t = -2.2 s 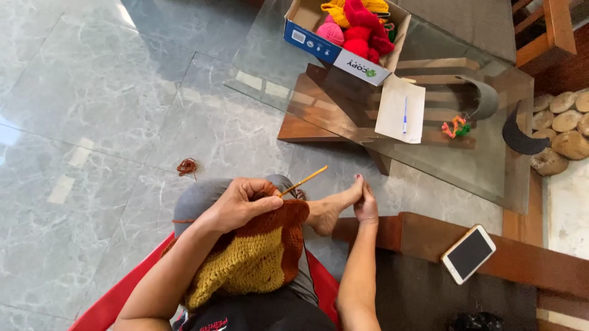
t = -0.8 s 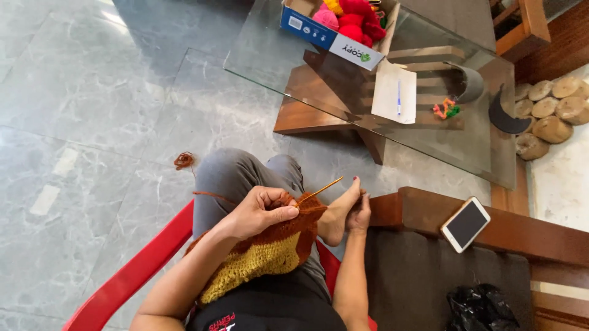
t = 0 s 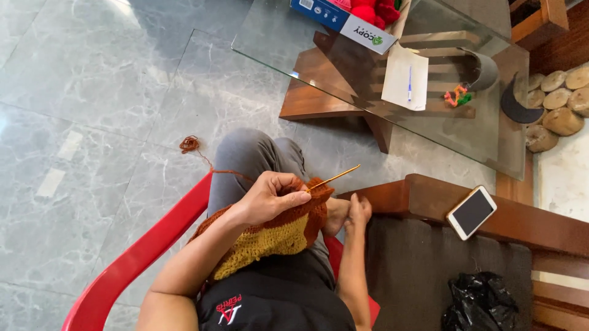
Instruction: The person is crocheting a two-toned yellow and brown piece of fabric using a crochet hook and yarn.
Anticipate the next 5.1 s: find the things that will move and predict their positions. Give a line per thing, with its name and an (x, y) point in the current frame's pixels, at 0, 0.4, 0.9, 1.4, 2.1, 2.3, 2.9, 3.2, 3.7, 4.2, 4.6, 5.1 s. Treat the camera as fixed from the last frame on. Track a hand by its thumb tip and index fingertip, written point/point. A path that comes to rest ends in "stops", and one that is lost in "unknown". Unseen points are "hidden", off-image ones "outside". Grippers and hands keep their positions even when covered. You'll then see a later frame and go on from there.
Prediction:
gold crochet hook: (334, 177) (344, 224) (319, 215) (337, 218) (311, 250) (310, 234) (330, 233) (339, 231) (336, 246) (337, 249) (348, 243) (313, 235)
yellow and brown crocheted fabric: (271, 232) (264, 243) (272, 240) (272, 247) (277, 234) (273, 244) (272, 248) (277, 243) (274, 239) (273, 245) (275, 248) (270, 237)
left hand: (308, 195)/(307, 199) (315, 227)/(303, 228) (299, 223)/(299, 177) (296, 232)/(300, 194) (299, 234)/(301, 196) (299, 234)/(304, 201) (302, 237)/(302, 215) (277, 199)/(279, 182) (306, 239)/(268, 167) (298, 245)/(290, 177) (302, 237)/(291, 178) (309, 242)/(295, 179)
right hand: (349, 190)/(360, 194) (326, 226)/(312, 217) (312, 216)/(316, 212) (331, 215)/(325, 216) (306, 243)/(304, 246) (309, 239)/(308, 241) (319, 230)/(321, 231) (336, 230)/(334, 231) (326, 240)/(330, 236) (325, 242)/(326, 242) (344, 241)/(344, 243) (311, 240)/(314, 239)

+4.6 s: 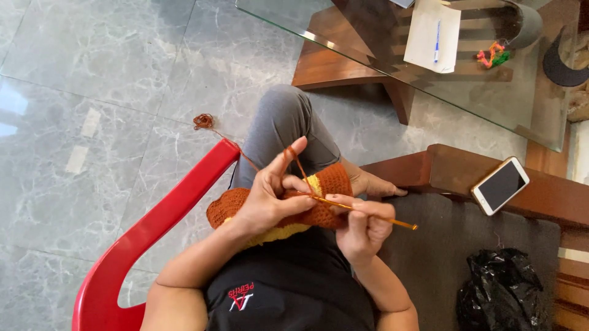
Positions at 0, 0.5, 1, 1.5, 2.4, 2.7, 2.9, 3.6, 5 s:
gold crochet hook: (363, 211) (325, 202) (370, 219) (345, 204) (367, 203) (365, 198) (344, 209) (349, 197) (367, 210)
yellow and brown crocheted fabric: (285, 215) (280, 205) (284, 216) (282, 201) (285, 219) (285, 221) (282, 206) (281, 218) (284, 218)
left hand: (313, 204)/(302, 143) (321, 210)/(306, 144) (305, 208)/(315, 167) (313, 205)/(310, 154) (309, 212)/(321, 162) (314, 206)/(314, 153) (320, 200)/(305, 149) (304, 210)/(308, 163) (308, 200)/(307, 172)
right hand: (358, 209)/(357, 211) (323, 208)/(326, 207) (370, 219)/(365, 219) (339, 201)/(340, 201) (372, 205)/(367, 202) (369, 200)/(364, 197) (337, 205)/(340, 206) (348, 196)/(343, 197) (370, 206)/(362, 209)

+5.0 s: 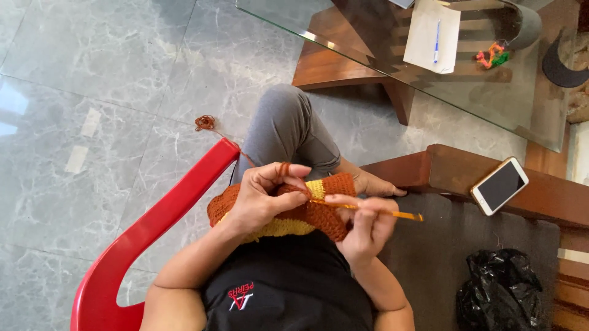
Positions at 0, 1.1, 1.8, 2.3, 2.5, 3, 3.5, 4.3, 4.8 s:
gold crochet hook: (366, 209) (327, 201) (337, 206) (363, 218) (366, 213) (346, 190) (350, 186) (355, 189) (321, 211)
yellow and brown crocheted fabric: (283, 217) (282, 198) (281, 198) (282, 214) (280, 216) (277, 199) (286, 207) (282, 213) (281, 200)
left hand: (308, 200)/(307, 171) (318, 209)/(300, 141) (322, 213)/(311, 157) (294, 205)/(315, 163) (296, 200)/(316, 170) (326, 204)/(318, 152) (273, 217)/(289, 127) (305, 205)/(302, 146) (309, 197)/(294, 141)
right hand: (369, 205)/(361, 208) (323, 208)/(324, 208) (331, 205)/(332, 207) (364, 220)/(358, 215) (371, 216)/(364, 210) (343, 190)/(342, 188) (357, 184)/(353, 185) (363, 187)/(358, 188) (316, 210)/(317, 217)

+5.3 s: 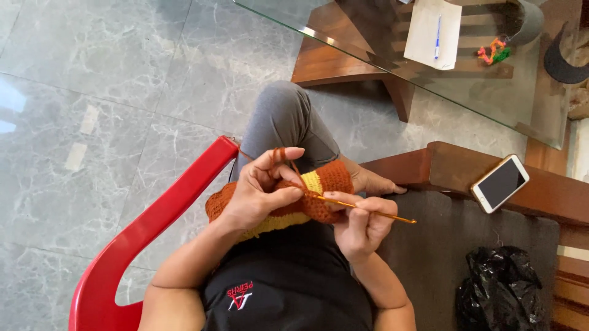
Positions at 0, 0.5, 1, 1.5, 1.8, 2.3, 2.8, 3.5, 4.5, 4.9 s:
gold crochet hook: (361, 208) (325, 201) (361, 205) (358, 194) (353, 198) (322, 197) (361, 213) (348, 190) (324, 204) (335, 203)
yellow and brown crocheted fabric: (282, 210) (278, 202) (280, 208) (286, 205) (284, 201) (277, 197) (281, 211) (277, 202) stops
left hand: (303, 194)/(300, 150) (318, 206)/(315, 156) (310, 198)/(310, 163) (283, 179)/(270, 191) (306, 231)/(292, 128) (316, 205)/(287, 135) (293, 208)/(312, 146) (304, 201)/(307, 152) (301, 191)/(300, 147) (308, 197)/(305, 157)
right hand: (365, 211)/(359, 209) (322, 203)/(323, 208) (368, 208)/(367, 204) (366, 190)/(366, 189) (356, 197)/(355, 197) (320, 205)/(321, 209) (371, 220)/(364, 214) (351, 191)/(349, 191) (325, 208)/(325, 213) (336, 205)/(338, 208)

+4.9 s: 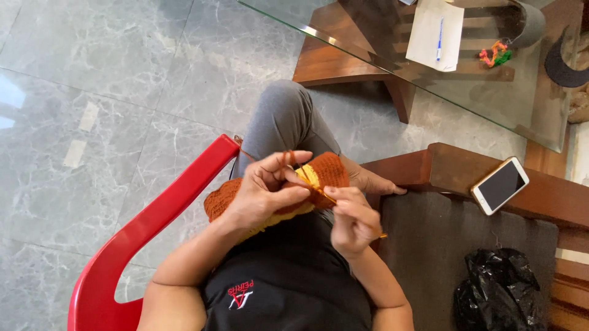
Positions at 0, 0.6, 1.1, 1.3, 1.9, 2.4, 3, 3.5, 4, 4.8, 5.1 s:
gold crochet hook: (337, 203) (355, 218) (348, 194) (356, 189) (352, 210) (325, 203) (364, 212) (337, 201) (354, 196) (356, 221) (332, 208)
yellow and brown crocheted fabric: (279, 199) (279, 204) (276, 198) (285, 203) (282, 199) (281, 203) (279, 205) (281, 198) (281, 213) (281, 209) (279, 198)
left hand: (311, 196)/(308, 156) (303, 194)/(306, 157) (315, 205)/(318, 158) (296, 182)/(295, 177) (322, 199)/(290, 132) (312, 207)/(295, 133) (308, 208)/(315, 151) (302, 208)/(305, 149) (299, 201)/(306, 158) (297, 192)/(299, 154) (315, 208)/(312, 161)
right hand: (339, 205)/(340, 207) (357, 220)/(353, 218) (354, 197)/(350, 194) (366, 187)/(362, 187) (349, 209)/(353, 206) (328, 214)/(323, 213) (373, 217)/(365, 210) (339, 200)/(338, 205) (363, 197)/(360, 198) (356, 225)/(359, 229) (325, 210)/(333, 211)

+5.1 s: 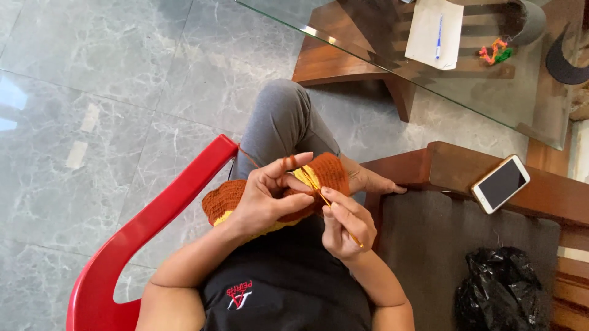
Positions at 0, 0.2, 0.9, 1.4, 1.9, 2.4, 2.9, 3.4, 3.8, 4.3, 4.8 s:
gold crochet hook: (331, 207) (322, 193) (345, 200) (350, 194) (344, 213) (338, 212) (358, 206) (333, 201) (348, 192) (349, 191) (354, 197)
yellow and brown crocheted fabric: (278, 197) (278, 194) (276, 199) (284, 205) (280, 198) (279, 205) (278, 207) (278, 198) (280, 213) stops
left hand: (314, 207)/(311, 159) (318, 201)/(312, 151) (317, 204)/(321, 163) (275, 191)/(266, 204) (322, 196)/(291, 131) (308, 207)/(299, 134) (303, 205)/(312, 145) (305, 212)/(312, 153) (294, 203)/(304, 158) (298, 210)/(306, 157) (298, 206)/(306, 161)
right hand: (324, 209)/(333, 209) (316, 210)/(318, 214) (347, 199)/(348, 202) (363, 189)/(362, 189) (341, 215)/(348, 215) (337, 215)/(336, 213) (371, 212)/(367, 206) (330, 207)/(333, 208) (359, 190)/(359, 190) (361, 188)/(361, 189) (363, 194)/(363, 196)

